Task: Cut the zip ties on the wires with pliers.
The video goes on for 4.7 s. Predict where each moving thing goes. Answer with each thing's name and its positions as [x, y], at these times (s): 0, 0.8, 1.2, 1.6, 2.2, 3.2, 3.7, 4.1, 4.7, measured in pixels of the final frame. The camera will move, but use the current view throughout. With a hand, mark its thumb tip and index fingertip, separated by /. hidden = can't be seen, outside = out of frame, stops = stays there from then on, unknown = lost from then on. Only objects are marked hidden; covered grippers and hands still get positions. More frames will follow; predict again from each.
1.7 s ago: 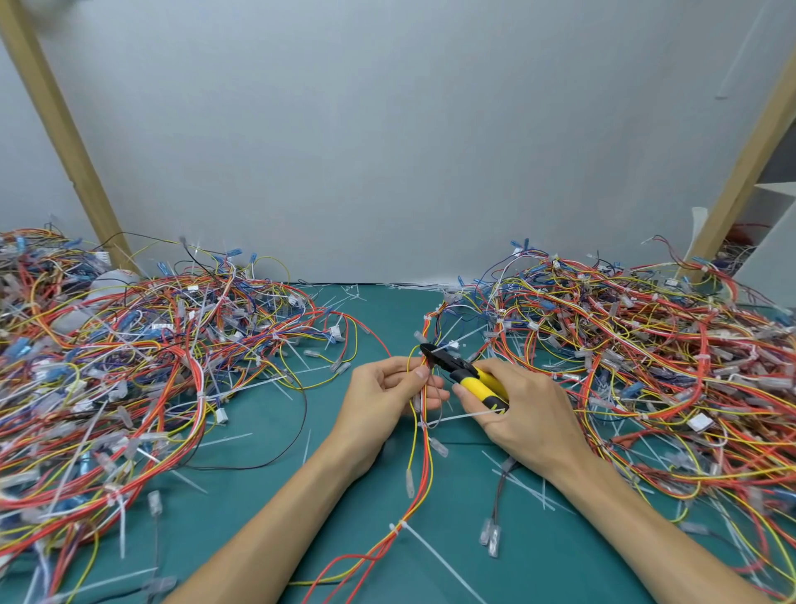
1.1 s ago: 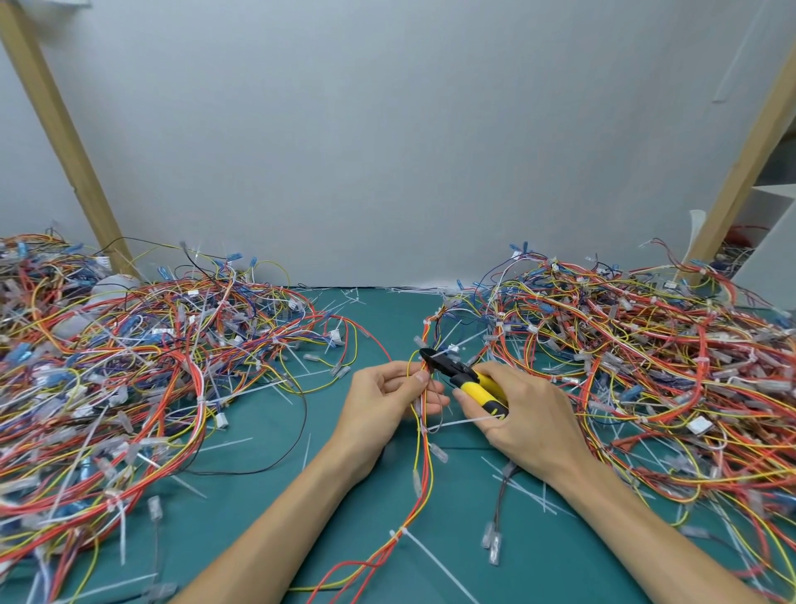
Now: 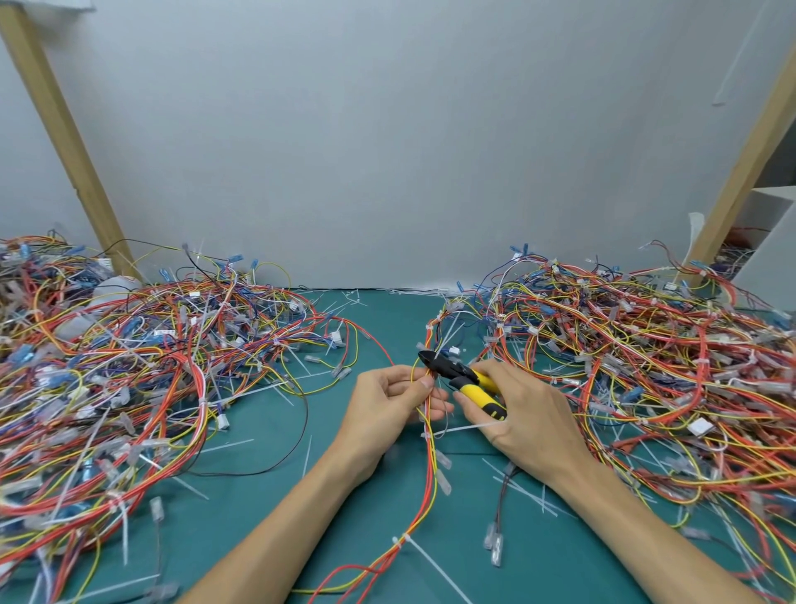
right hand: [457, 398]/[470, 382] [465, 387]/[467, 381] [459, 396]/[467, 372] [458, 398]/[466, 376] [456, 397]/[469, 387] [479, 410]/[480, 365] [480, 408]/[489, 384] [484, 407]/[501, 399] [482, 402]/[504, 397]

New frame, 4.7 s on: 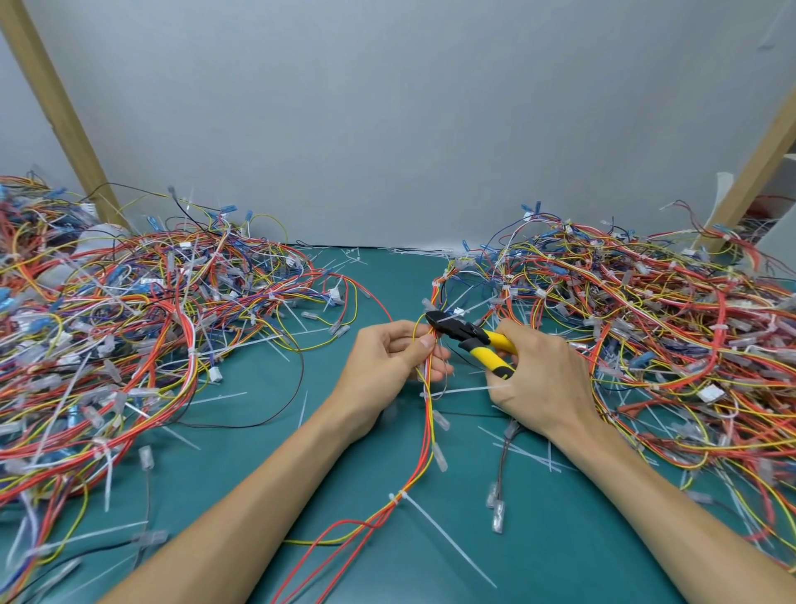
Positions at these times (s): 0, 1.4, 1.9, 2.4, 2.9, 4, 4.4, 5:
right hand: [484, 363]/[509, 358] [492, 374]/[499, 342] [498, 375]/[502, 348] [505, 380]/[512, 360] [503, 379]/[513, 362] [498, 376]/[501, 350] [497, 375]/[502, 352] [503, 377]/[512, 362]

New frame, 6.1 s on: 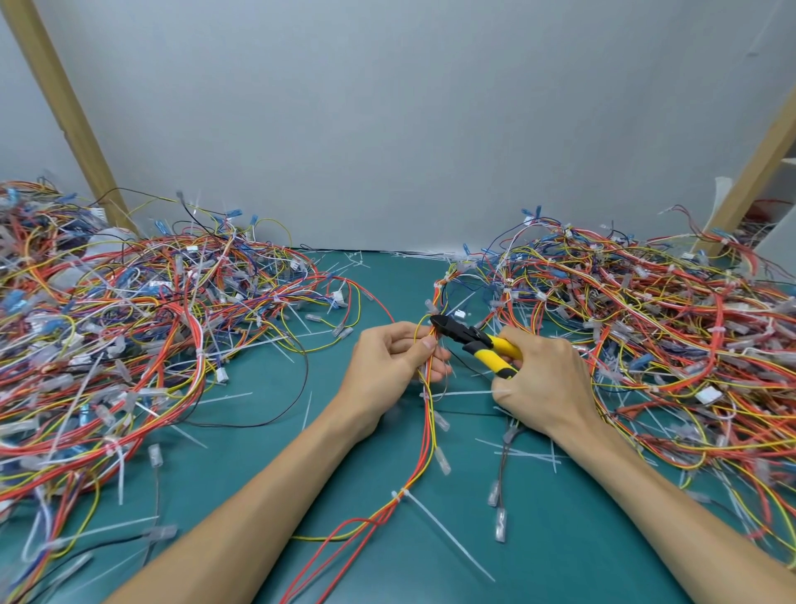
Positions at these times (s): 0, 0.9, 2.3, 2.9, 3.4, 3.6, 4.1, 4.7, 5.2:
yellow and black cutting pliers: [476, 342] [513, 310] [545, 299] [534, 302] [535, 307] [534, 305] [526, 317] [519, 315] [502, 317]
red and yellow zip-tied wire bundle: [428, 391] [428, 389] [427, 390] [428, 391] [427, 388] [435, 388] [407, 382] stops
left hand: [429, 342]/[438, 344] [431, 338]/[442, 340] [429, 339]/[440, 338] [432, 339]/[441, 340] [429, 335]/[442, 336] [426, 348]/[453, 332] [452, 391]/[388, 429] [425, 357]/[445, 375] [426, 355]/[441, 368]
right hand: [504, 380]/[513, 368] [505, 346]/[526, 339] [529, 356]/[542, 368] [522, 363]/[523, 346] [525, 360]/[543, 348] [525, 358]/[540, 346] [522, 349]/[535, 354] [516, 350]/[517, 324] [498, 362]/[499, 314]

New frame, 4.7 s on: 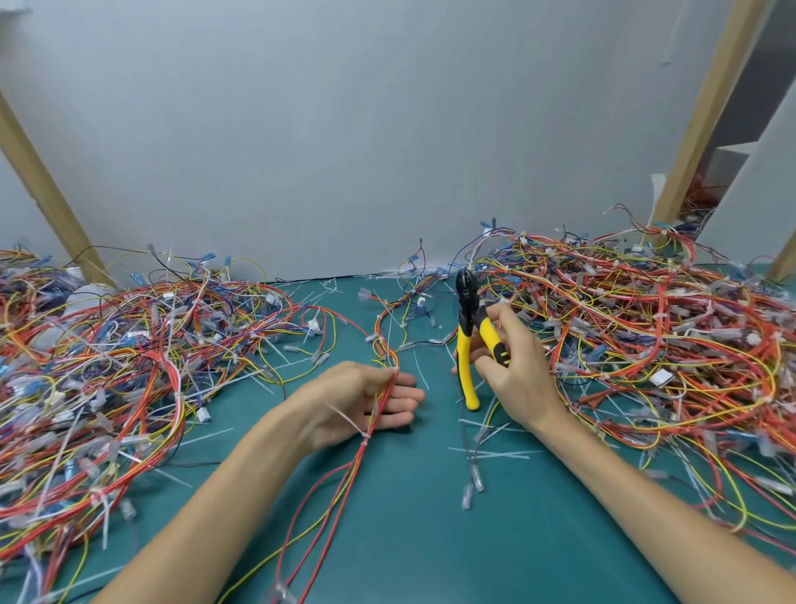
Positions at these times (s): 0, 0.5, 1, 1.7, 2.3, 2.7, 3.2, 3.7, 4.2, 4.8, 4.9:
yellow and black cutting pliers: [475, 324] [459, 327] [461, 325] [435, 354] [434, 361] stops
red and yellow zip-tied wire bundle: [383, 399] [384, 398] [371, 392] [373, 389] [372, 388] [376, 387] [377, 385] [380, 386] [380, 385] [369, 394] [365, 398]
left hand: [395, 373]/[416, 389] [396, 371]/[412, 382] [374, 363]/[392, 373] [371, 364]/[390, 370] [377, 369]/[380, 403] [379, 372]/[378, 407] [379, 377]/[373, 407] [380, 377]/[374, 407] [379, 375]/[380, 391] [372, 363]/[375, 390] [366, 362]/[375, 383]
right hand: [476, 357]/[474, 332] [460, 370]/[456, 325] [459, 372]/[444, 343] [453, 385]/[448, 341] [455, 387]/[449, 351] [454, 385]/[449, 350] [461, 391]/[447, 350] [465, 392]/[451, 355] [460, 387]/[453, 358] stops

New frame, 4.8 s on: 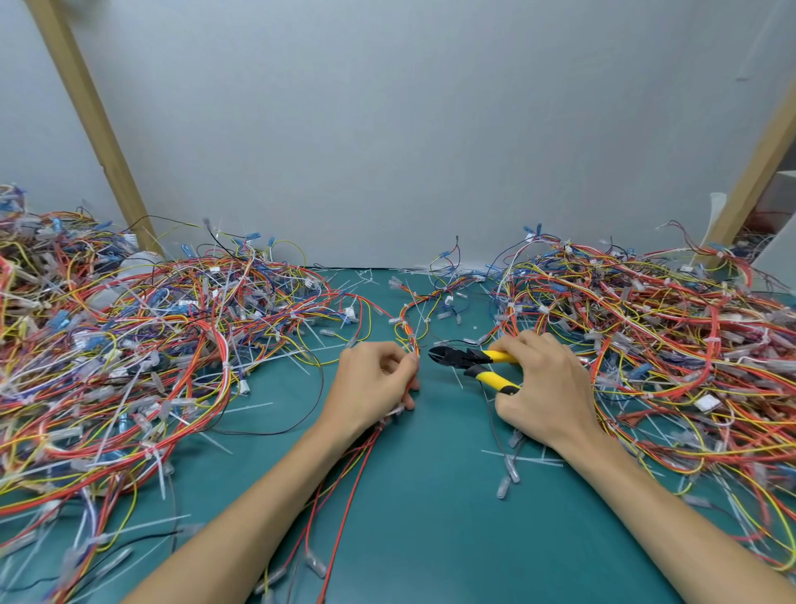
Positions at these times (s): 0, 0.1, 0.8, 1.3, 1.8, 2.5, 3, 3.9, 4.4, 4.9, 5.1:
red and yellow zip-tied wire bundle: [405, 386] [401, 390] [393, 385] [408, 392] [410, 388] [415, 380] [419, 383] [419, 389] [422, 390] [418, 398] [418, 398]
left hand: [411, 356]/[411, 383] [404, 354]/[411, 376] [393, 352]/[401, 363] [400, 378]/[396, 375] [421, 359]/[440, 380] [431, 371]/[434, 373] [435, 373]/[438, 373] [438, 377]/[432, 391] [437, 378]/[436, 386] [428, 373]/[443, 387] [427, 373]/[441, 388]
right hand: [496, 385]/[494, 358] [495, 385]/[492, 358] [494, 384]/[491, 355] [494, 382]/[492, 354] [503, 386]/[497, 352] [497, 390]/[490, 350] [493, 389]/[489, 343] [476, 387]/[484, 357] [480, 387]/[491, 373] stops

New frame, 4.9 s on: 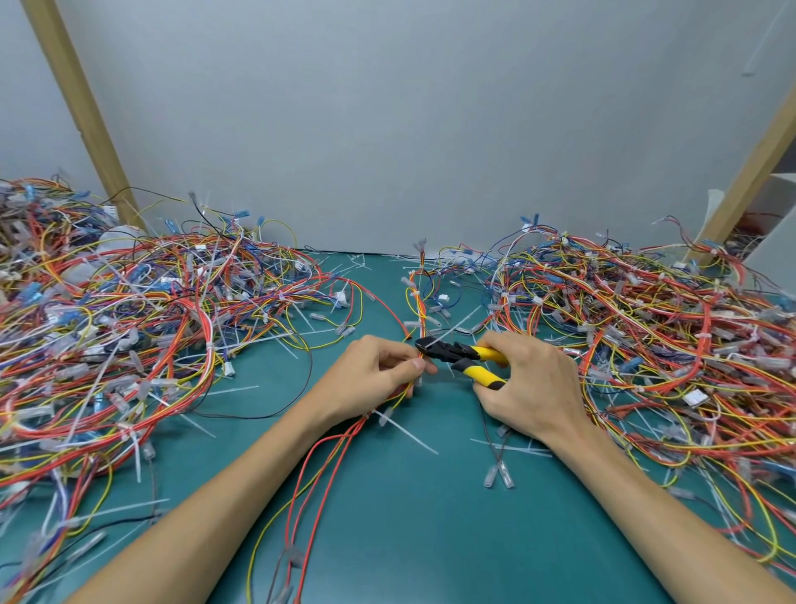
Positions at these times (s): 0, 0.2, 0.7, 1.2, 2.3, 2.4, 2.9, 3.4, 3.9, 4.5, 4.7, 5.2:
red and yellow zip-tied wire bundle: [409, 385] [408, 385] [411, 388] [413, 386] [414, 386] [414, 385] [415, 385] [425, 373] stops
left hand: [420, 360]/[434, 375] [419, 360]/[433, 376] [430, 369]/[428, 384] [429, 369]/[426, 386] [431, 369]/[424, 388] [432, 369]/[424, 389] [436, 363]/[430, 383] [434, 354]/[442, 369] [441, 355]/[436, 390] stops
right hand: [474, 378]/[482, 361] [474, 381]/[475, 350] [471, 380]/[474, 351] [476, 380]/[485, 369] [474, 381]/[475, 357] [476, 382]/[480, 366] [478, 379]/[485, 371] [483, 370]/[491, 364] [480, 378]/[499, 368] [478, 379]/[491, 357] [480, 379]/[480, 345] [485, 377]/[505, 372]

